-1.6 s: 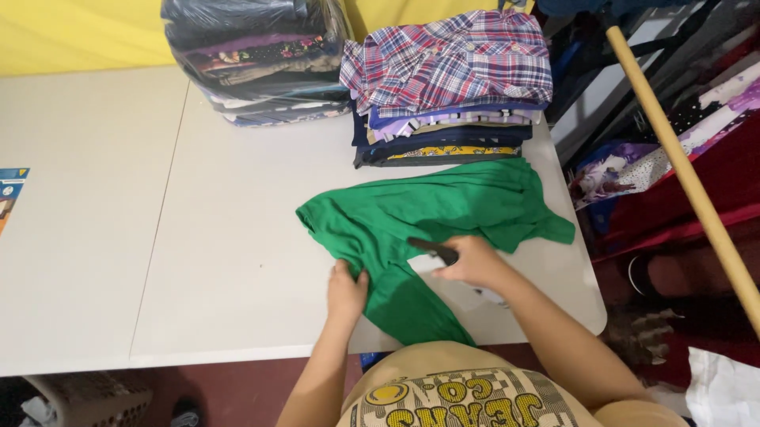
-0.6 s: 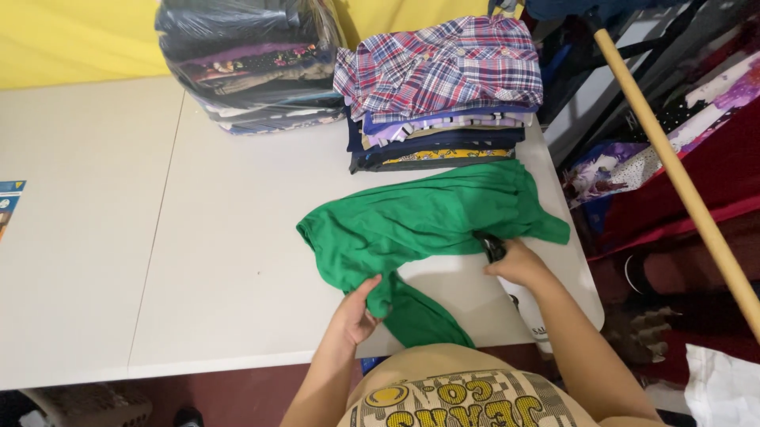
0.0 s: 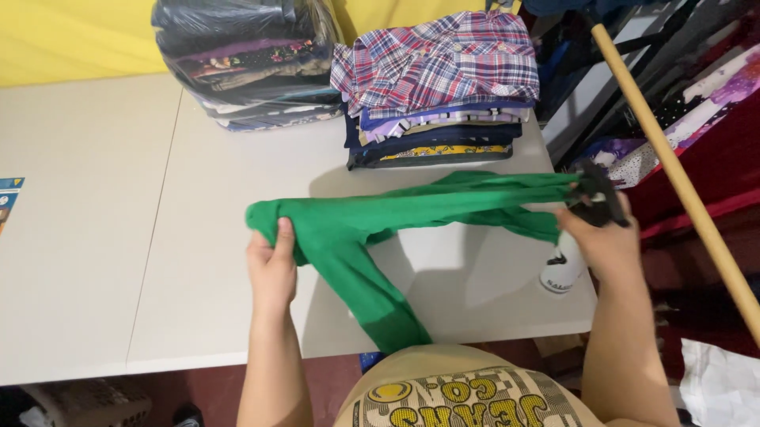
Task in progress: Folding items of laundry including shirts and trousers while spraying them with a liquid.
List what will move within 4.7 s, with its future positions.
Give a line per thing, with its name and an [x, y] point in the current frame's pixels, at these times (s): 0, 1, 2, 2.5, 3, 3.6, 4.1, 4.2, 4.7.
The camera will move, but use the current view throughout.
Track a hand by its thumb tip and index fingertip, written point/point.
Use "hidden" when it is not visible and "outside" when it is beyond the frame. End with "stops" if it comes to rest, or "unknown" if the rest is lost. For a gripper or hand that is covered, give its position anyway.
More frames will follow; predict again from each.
green long-sleeved shirt: [398, 213] [431, 251] [441, 234] [439, 236] [439, 251] [437, 250] [415, 232] [421, 232] [438, 231]
white spray bottle with black trigger: [575, 243] [545, 235] [465, 278] [455, 280] [522, 268] [532, 301] [512, 248] [505, 249] [465, 289]
left hand: [284, 225]/[293, 232] [343, 225]/[319, 218] [360, 274]/[350, 286] [330, 217]/[315, 219] [353, 261]/[323, 251] [321, 250]/[325, 245] [315, 224]/[281, 199] [327, 232]/[305, 224] [345, 240]/[350, 242]
right hand: [559, 217]/[586, 194] [516, 210]/[538, 181] [437, 277]/[438, 259] [426, 282]/[425, 262] [497, 260]/[508, 244] [506, 291]/[517, 272] [483, 231]/[496, 198] [475, 232]/[487, 208] [453, 294]/[452, 275]

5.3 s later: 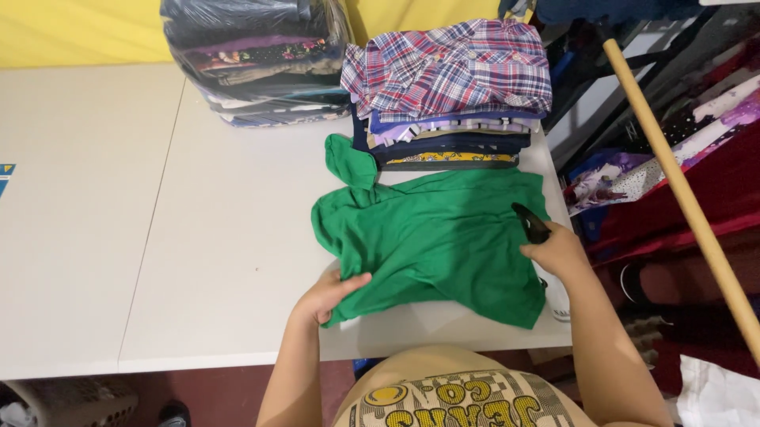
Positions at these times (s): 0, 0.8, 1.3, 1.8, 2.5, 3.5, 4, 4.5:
green long-sleeved shirt: [433, 243] [420, 278] [421, 280] [426, 276] [415, 267] [403, 212] [390, 122] [410, 229]
white spray bottle with black trigger: [547, 267] [563, 268] [558, 168] stops
left hand: [369, 275]/[366, 272] [332, 295]/[317, 303] [338, 256]/[321, 249] [343, 235]/[318, 211] [292, 216]/[296, 214] [182, 150]/[164, 135] [104, 123]/[94, 107] [312, 309]/[297, 294]
right hand: [522, 255]/[537, 229] [537, 256]/[537, 242] [561, 132]/[600, 127] [560, 166]/[600, 159] [558, 211]/[564, 216] [692, 87]/[683, 75] [754, 110]/[720, 125] [567, 290]/[561, 281]

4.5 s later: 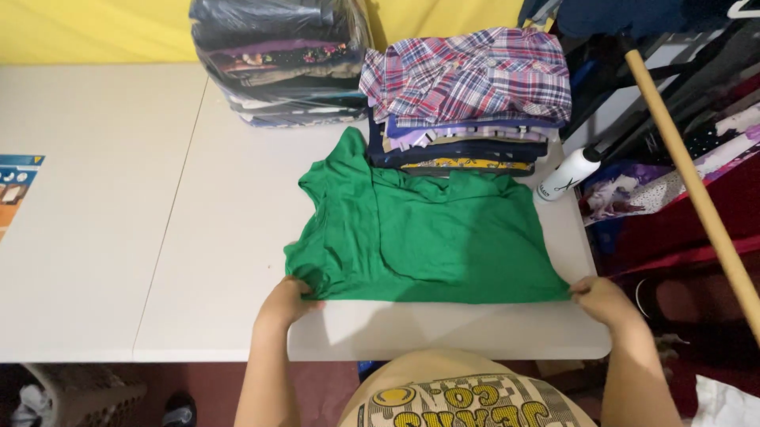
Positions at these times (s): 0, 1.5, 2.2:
left hand: [322, 310]/[308, 295] [269, 304]/[266, 292] [308, 252]/[299, 244]
right hand: [579, 302]/[573, 293] [532, 269]/[543, 260] [536, 259]/[545, 255]

